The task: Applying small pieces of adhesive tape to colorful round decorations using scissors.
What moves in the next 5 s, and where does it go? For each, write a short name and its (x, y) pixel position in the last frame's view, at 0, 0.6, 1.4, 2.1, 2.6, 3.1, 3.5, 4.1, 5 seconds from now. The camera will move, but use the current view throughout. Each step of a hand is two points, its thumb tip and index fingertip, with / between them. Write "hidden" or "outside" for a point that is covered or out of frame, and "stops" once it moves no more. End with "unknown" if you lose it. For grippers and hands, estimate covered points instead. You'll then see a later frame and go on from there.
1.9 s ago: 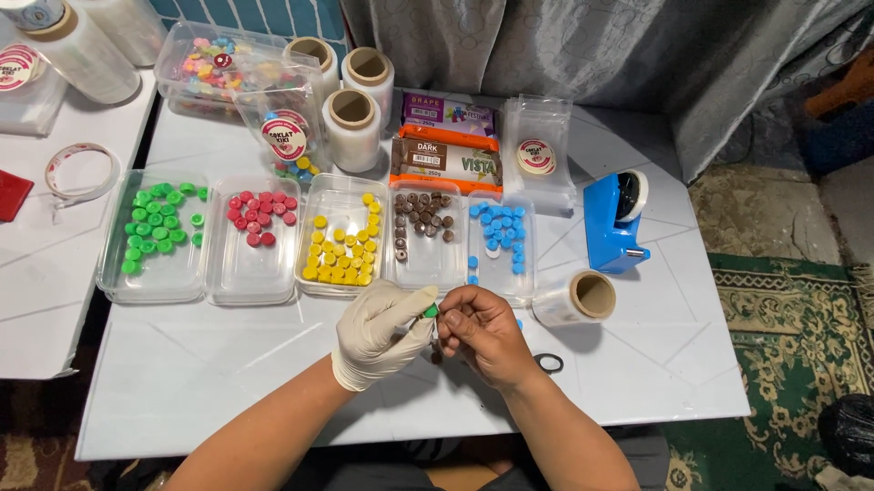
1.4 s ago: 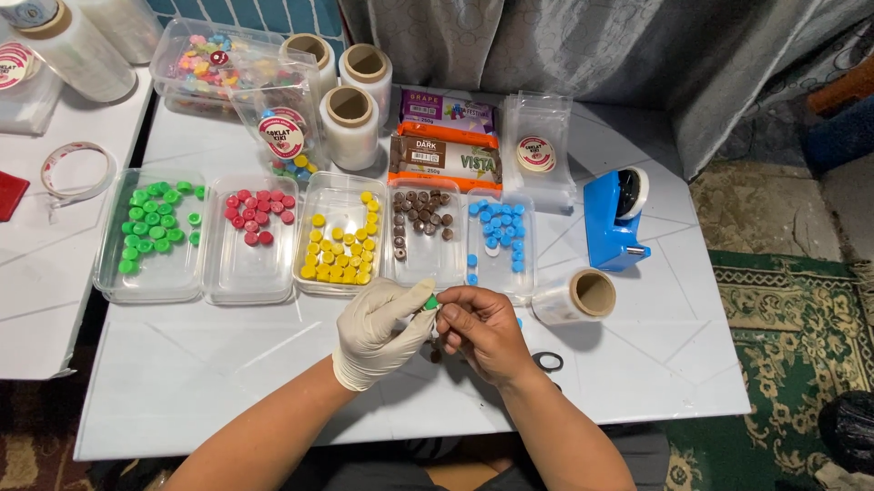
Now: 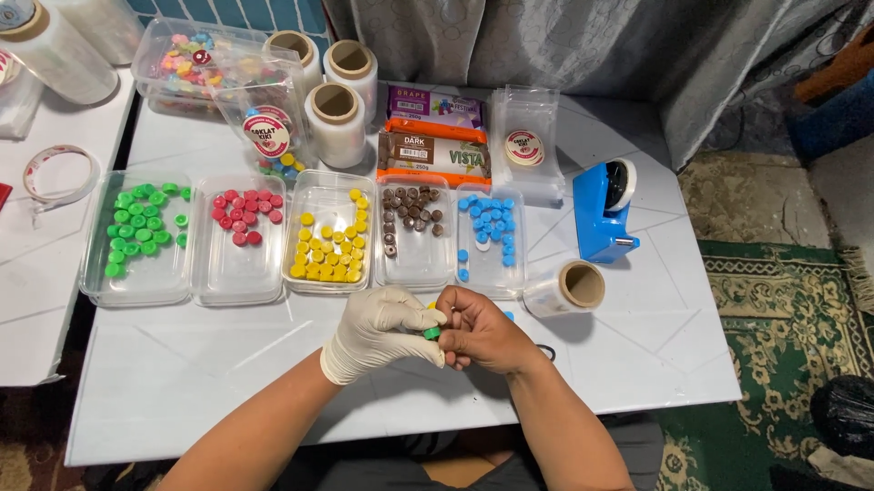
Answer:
round green candy: (432, 333) (425, 322) (426, 336) (478, 292) (487, 296) (481, 296) (469, 284) (468, 282) (462, 286)
left hand: (448, 352)/(438, 321) (452, 351)/(441, 284) (447, 377)/(455, 288) (440, 341)/(436, 267) (439, 338)/(436, 272) (438, 341)/(437, 273) (445, 349)/(442, 274) (437, 339)/(434, 273) (439, 340)/(436, 275)
right hand: (434, 342)/(446, 327) (445, 311)/(439, 311) (431, 341)/(420, 323) (486, 287)/(467, 286) (491, 275)/(481, 301) (484, 295)/(471, 299) (478, 286)/(455, 273) (471, 294)/(462, 269) (469, 293)/(465, 275)

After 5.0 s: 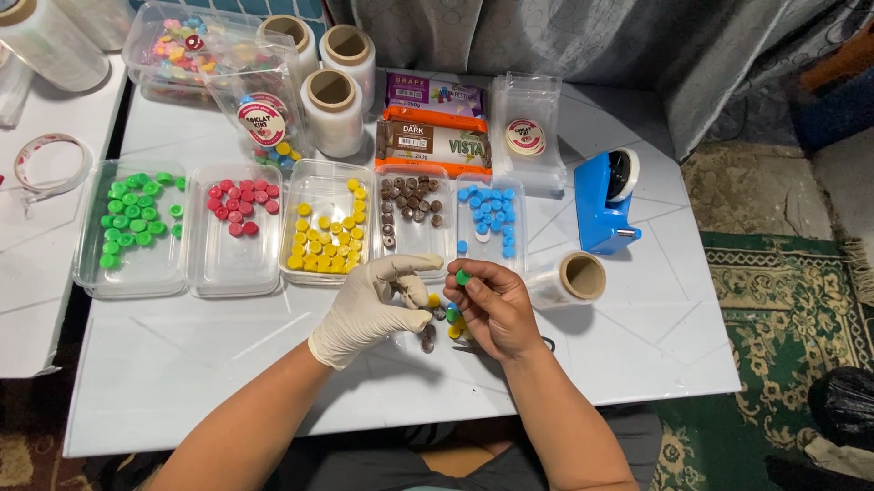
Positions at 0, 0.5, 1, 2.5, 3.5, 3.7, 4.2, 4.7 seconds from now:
round green candy: (463, 277) (473, 267) (462, 310) hidden hidden hidden hidden hidden
left hand: (439, 331)/(436, 266) (433, 322)/(430, 257) (431, 317)/(428, 257) (425, 307)/(428, 257) (445, 308)/(432, 258) (445, 309)/(430, 258) (461, 315)/(437, 274) (455, 305)/(436, 280)
right hand: (470, 284)/(465, 266) (479, 271)/(476, 245) (476, 310)/(466, 301) (428, 351)/(421, 351) (463, 255)/(460, 260) (466, 258)/(462, 261) stops

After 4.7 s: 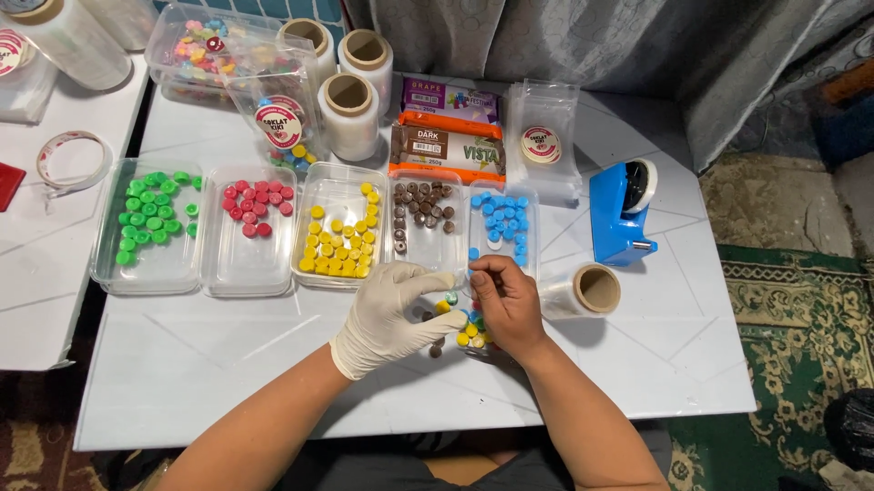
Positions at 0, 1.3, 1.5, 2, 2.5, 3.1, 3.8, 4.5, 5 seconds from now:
round green candy: hidden hidden hidden hidden hidden hidden (429, 271) (447, 295) (450, 291)
small piece of clear plastic film: (463, 285) (460, 293) (462, 292) (456, 310) (452, 320) (447, 317) (468, 308) (450, 298) (450, 292)
left hand: (468, 314)/(449, 288) (449, 305)/(456, 305) (445, 304)/(449, 305) (443, 309)/(445, 308) (406, 268)/(403, 256) (195, 213)/(209, 200) (439, 276)/(427, 263) (459, 305)/(453, 285) (451, 355)/(458, 269)
right hand: (479, 272)/(471, 270) (472, 281)/(469, 280) (476, 279)/(471, 277) (454, 325)/(444, 306) (456, 317)/(451, 318) (450, 315)/(448, 311) (470, 306)/(468, 300) (452, 295)/(449, 286) (454, 292)/(453, 282)

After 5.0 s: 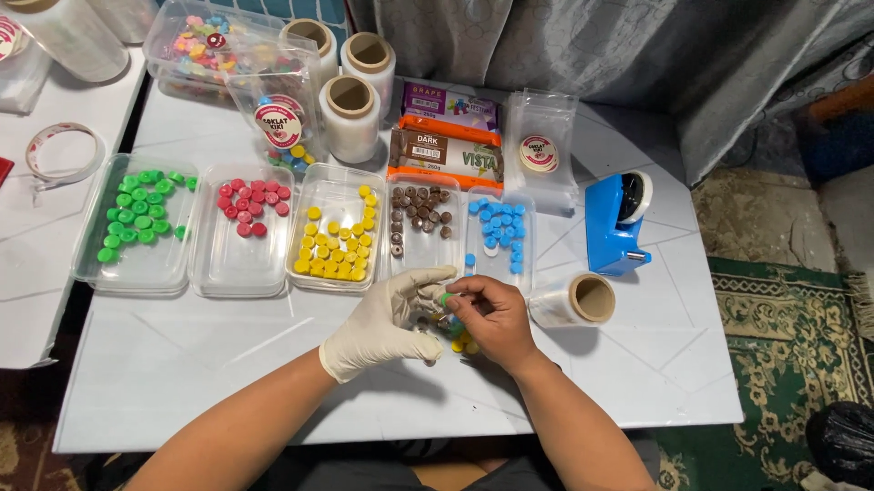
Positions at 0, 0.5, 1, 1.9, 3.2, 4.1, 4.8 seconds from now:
round green candy: (445, 299) (445, 301) (441, 306) (432, 298) (450, 303) (443, 319) (452, 299)
left hand: (445, 364)/(453, 277) (455, 301)/(451, 290) (450, 300)/(443, 296) (427, 288)/(419, 283) (443, 300)/(441, 293) (451, 314)/(430, 292) (427, 284)/(399, 266)
right hand: (448, 300)/(448, 290) (444, 302)/(446, 294) (450, 301)/(446, 300) (464, 294)/(467, 291) (452, 301)/(452, 307) (444, 317)/(438, 304) (453, 299)/(449, 289)

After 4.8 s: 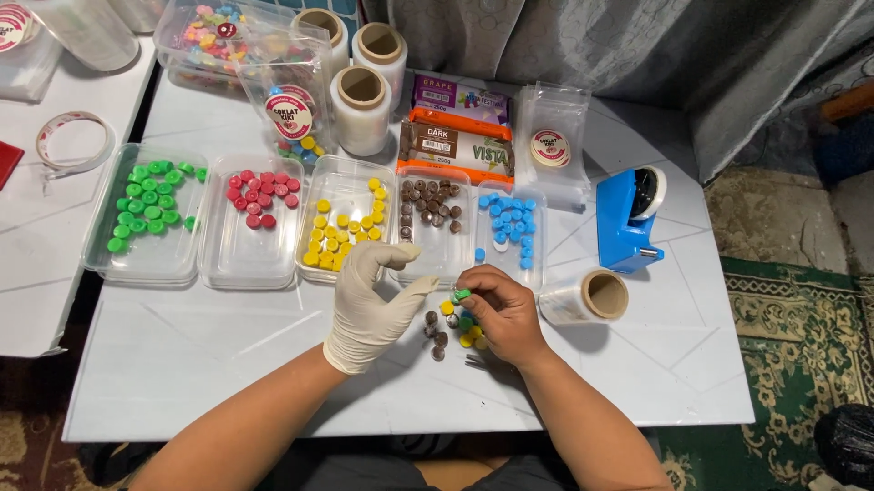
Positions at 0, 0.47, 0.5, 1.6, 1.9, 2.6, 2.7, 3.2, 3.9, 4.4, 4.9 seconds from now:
round green candy: (463, 293) (460, 290) (459, 293) (455, 293) (449, 292) (449, 292) (454, 296) (463, 302) (446, 311) (442, 311) (447, 296)
left hand: (439, 277)/(411, 258) (465, 306)/(453, 284) (465, 307)/(453, 284) (455, 295)/(462, 282) (465, 294)/(466, 280) (455, 298)/(452, 265) (456, 302)/(453, 267) (464, 324)/(469, 267) (455, 324)/(452, 272) (452, 324)/(455, 281) (460, 309)/(451, 276)
right hand: (464, 293)/(460, 283) (461, 294)/(462, 280) (459, 295)/(460, 282) (462, 295)/(460, 294) (454, 296)/(453, 292) (453, 299)/(451, 293) (453, 301)/(462, 284) (463, 304)/(465, 279) (451, 315)/(442, 306) (454, 312)/(449, 315) (458, 302)/(451, 296)

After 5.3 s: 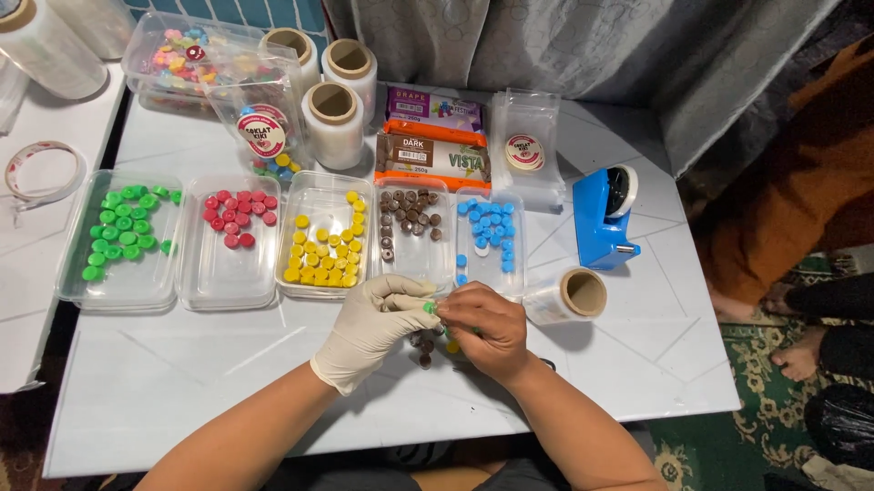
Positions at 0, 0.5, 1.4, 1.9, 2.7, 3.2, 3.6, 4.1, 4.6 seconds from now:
left hand: (440, 319)/(425, 290) (441, 318)/(420, 291) (445, 320)/(424, 293) (440, 318)/(419, 292) (441, 319)/(425, 295) (431, 308)/(421, 292) (431, 308)/(414, 298) (432, 309)/(416, 306) (439, 311)/(424, 300)
right hand: (441, 313)/(435, 312) (438, 315)/(437, 309) (440, 310)/(439, 295) (437, 315)/(431, 313) (436, 314)/(441, 324) (432, 318)/(458, 321) (431, 311)/(428, 306) (435, 312)/(432, 313) (439, 307)/(436, 308)

